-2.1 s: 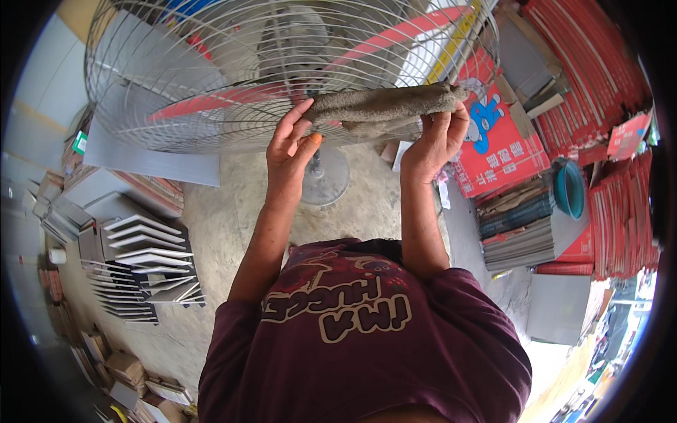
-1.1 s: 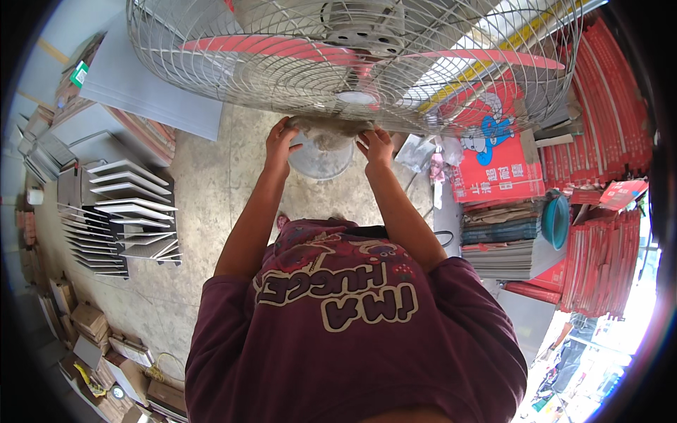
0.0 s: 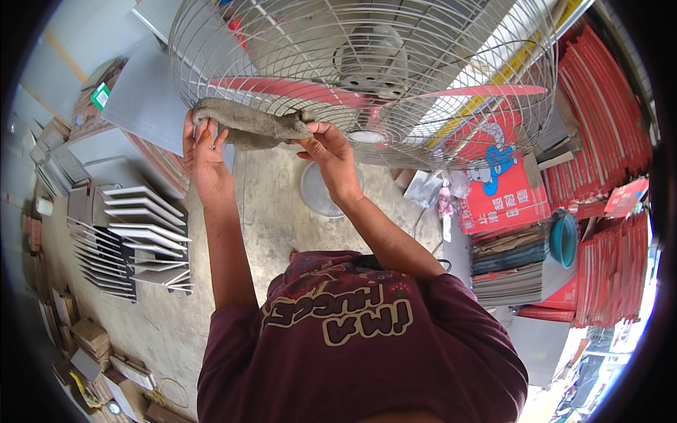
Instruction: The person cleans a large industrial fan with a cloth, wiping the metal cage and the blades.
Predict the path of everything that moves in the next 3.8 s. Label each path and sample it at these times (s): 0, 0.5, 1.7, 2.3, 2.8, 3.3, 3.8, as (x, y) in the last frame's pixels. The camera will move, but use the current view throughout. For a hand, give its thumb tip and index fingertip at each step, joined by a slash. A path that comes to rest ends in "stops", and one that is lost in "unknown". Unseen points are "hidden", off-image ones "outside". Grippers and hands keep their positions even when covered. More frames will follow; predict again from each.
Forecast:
grey-brown cleaning cloth: (252, 124) (299, 67) outside (483, 3) (482, 81) (407, 146) (376, 126)
left hand: (206, 132)/(193, 113) (238, 80)/(199, 43) (201, 24)/(141, 4) (449, 23)/outside (453, 131)/(477, 80) (363, 181)/(351, 148) (324, 145)/(298, 109)
right hand: (306, 139)/(306, 129) (392, 110)/(403, 89) outside (560, 42)/(570, 33) (537, 117)/(549, 112) (460, 154)/(470, 144) (451, 141)/(456, 133)

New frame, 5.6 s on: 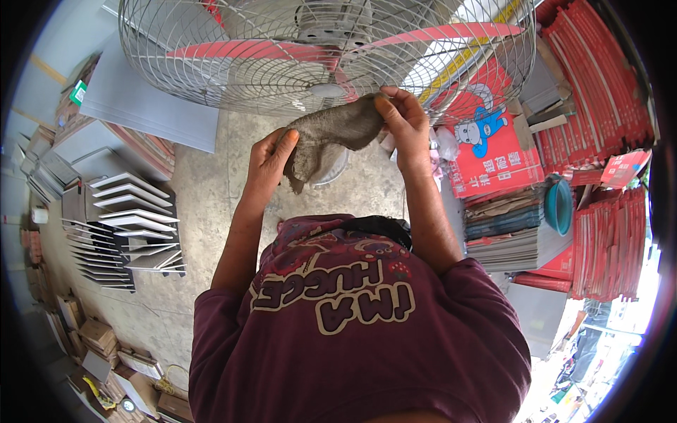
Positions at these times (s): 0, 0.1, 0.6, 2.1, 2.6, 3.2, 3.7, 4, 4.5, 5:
grey-brown cleaning cloth: (333, 129) (316, 143) (307, 146) (402, 140) (405, 137) (402, 149) (396, 30) outside outside outside
left hand: (295, 134)/(301, 140) (296, 128)/(305, 140) (293, 119)/(310, 126) (354, 161)/(351, 121) (340, 174)/(339, 145) (349, 175)/(351, 147) (236, 14)/outside unknown
right hand: (380, 101)/(384, 91) (365, 114)/(369, 99) (323, 158)/(326, 136) (455, 99)/(440, 79) (475, 99)/(462, 81) (481, 102)/(481, 88) (558, 42)/(558, 30) unknown

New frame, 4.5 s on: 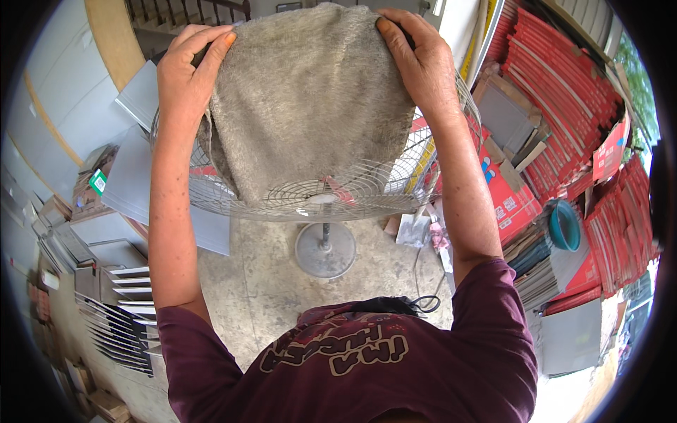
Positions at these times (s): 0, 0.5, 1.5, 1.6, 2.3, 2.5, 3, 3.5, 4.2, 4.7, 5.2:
grey-brown cleaning cloth: (310, 100) (315, 98) (282, 108) (276, 109) (249, 120) (249, 121) (253, 131) (235, 135) (209, 159) (212, 171) (225, 185)
left hand: (230, 39)/(230, 30) (272, 30)/(262, 13) (180, 61)/(181, 46) (195, 72)/(187, 55) (219, 118)/(182, 86) (216, 126)/(181, 96) (211, 142)/(175, 118) (198, 150)/(163, 126) (186, 171)/(158, 149) (182, 181)/(162, 156) (188, 197)/(173, 172)
right hand: (385, 26)/(384, 15) (386, 26)/(384, 13) (348, 11)/outside (320, 30)/(325, 2) (297, 80)/(280, 39) (304, 89)/(279, 52) (311, 101)/(280, 75) (285, 114)/(254, 90) (249, 138)/(216, 121) (257, 152)/(228, 139) (277, 165)/(248, 150)

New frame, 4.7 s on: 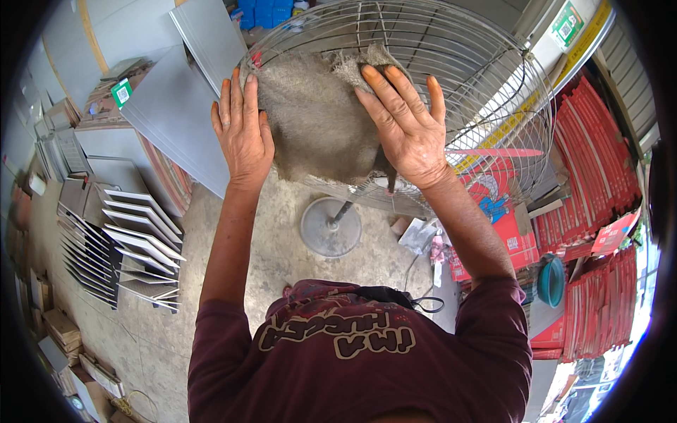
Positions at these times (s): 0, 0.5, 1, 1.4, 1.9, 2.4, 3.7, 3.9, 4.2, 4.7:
grey-brown cleaning cloth: (317, 116) (322, 136) (348, 140) (431, 123) (477, 91) (483, 96) (505, 171) (495, 188) (453, 215) (386, 266)
left hand: (259, 113)/(252, 76) (256, 134)/(255, 100) (267, 141)/(276, 101) (330, 81)/(329, 37) outside (386, 30)/(397, 11) (504, 157)/(512, 159) (483, 176)/(490, 177) (441, 198)/(445, 198) (349, 247)/(345, 247)
right hand: (384, 118)/(364, 91) (392, 139)/(375, 112) (416, 141)/(405, 115) (500, 132)/(505, 108) (554, 100)/(562, 81) (544, 114)/(553, 119) (527, 200)/(528, 202) (511, 211)/(512, 213) (479, 227)/(479, 228) (431, 258)/(429, 260)

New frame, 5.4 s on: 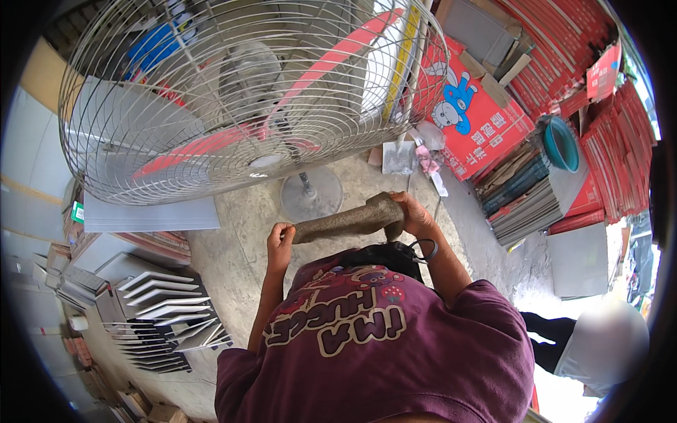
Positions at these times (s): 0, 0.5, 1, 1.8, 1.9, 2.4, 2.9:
grey-brown cleaning cloth: (347, 222) (332, 219) (319, 226) (312, 217) (310, 212) (248, 168) (206, 181)
left hand: (292, 228)/(291, 228) (278, 229)/(276, 228) (265, 236)/(266, 235) (272, 244)/(268, 235) (267, 242)/(264, 233) (193, 199)/(185, 195) (151, 199)/(152, 195)
right hand: (394, 195)/(379, 198) (383, 200)/(380, 195) (368, 212)/(366, 202) (371, 190)/(369, 180) (370, 184)/(367, 173) (324, 133)/(319, 117) (265, 152)/(253, 138)

